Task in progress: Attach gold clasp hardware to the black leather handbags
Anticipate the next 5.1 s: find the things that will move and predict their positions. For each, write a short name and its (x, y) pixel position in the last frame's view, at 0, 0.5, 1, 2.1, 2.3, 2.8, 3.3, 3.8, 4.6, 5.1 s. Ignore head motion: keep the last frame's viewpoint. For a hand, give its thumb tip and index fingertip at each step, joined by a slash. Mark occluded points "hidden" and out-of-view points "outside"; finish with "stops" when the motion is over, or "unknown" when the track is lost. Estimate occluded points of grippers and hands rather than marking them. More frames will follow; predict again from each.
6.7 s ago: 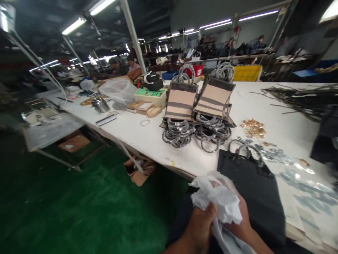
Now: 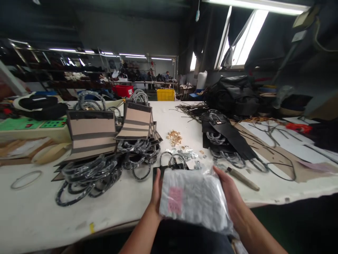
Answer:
clear plastic pack of wrapped hardware with pink label: (193, 199) (189, 188) (191, 182) (180, 178) (181, 178) (182, 175) (180, 180) (180, 175) stops
right hand: (211, 168)/(205, 169) (210, 161)/(204, 160) (205, 163)/(201, 162) (195, 178)/(197, 173) (195, 175)/(199, 175) (191, 156)/(189, 151) (172, 171)/(176, 169) (175, 153)/(178, 152) (189, 164)/(182, 160) (185, 173)/(183, 168)

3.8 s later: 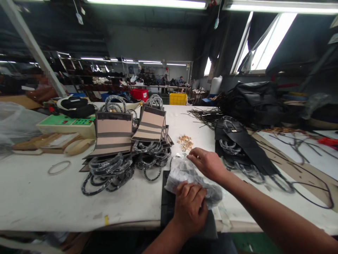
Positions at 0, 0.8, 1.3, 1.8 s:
left hand: (204, 200)/(208, 191) (200, 193)/(202, 202) (194, 192)/(197, 194) (178, 178)/(175, 168)
right hand: (188, 158)/(191, 157) (203, 171)/(196, 166) (201, 180)/(199, 175) (188, 180)/(183, 170)

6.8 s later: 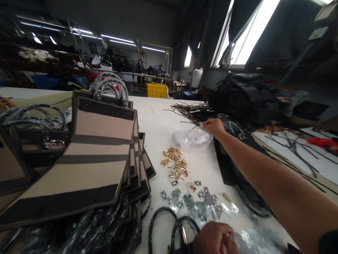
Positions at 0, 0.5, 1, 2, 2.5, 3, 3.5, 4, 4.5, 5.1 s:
clear plastic pack of wrapped hardware with pink label: (192, 139) (187, 140) (195, 138) (196, 142) (198, 143) (201, 149) (198, 145) stops
right hand: (202, 132)/(200, 131) (197, 146)/(200, 143) unknown

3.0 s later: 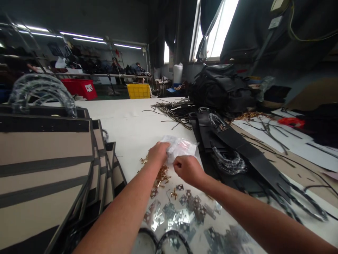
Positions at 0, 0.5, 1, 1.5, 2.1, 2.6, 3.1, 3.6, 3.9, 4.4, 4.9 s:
clear plastic pack of wrapped hardware with pink label: (180, 149) (177, 145) (179, 144) (177, 141) (178, 143) (175, 143) (176, 147) (178, 147) (179, 147) (182, 149) (181, 146)
left hand: (165, 150)/(170, 145) (166, 147)/(169, 146) (181, 149)/(176, 141) (171, 155)/(177, 145) (176, 154)/(177, 143) (172, 154)/(174, 144) (170, 152)/(174, 142) (194, 171)/(188, 162) (209, 181)/(203, 172) (193, 169)/(192, 169) (177, 156)/(185, 142)
right hand: (180, 163)/(177, 167) (185, 156)/(183, 148) (182, 161)/(182, 152) (184, 149)/(187, 143) (183, 151)/(183, 142) (186, 149)/(183, 141) (189, 153)/(186, 147) (188, 146)/(188, 146) (186, 145)/(187, 145) (191, 151)/(192, 146) (190, 163)/(184, 148)

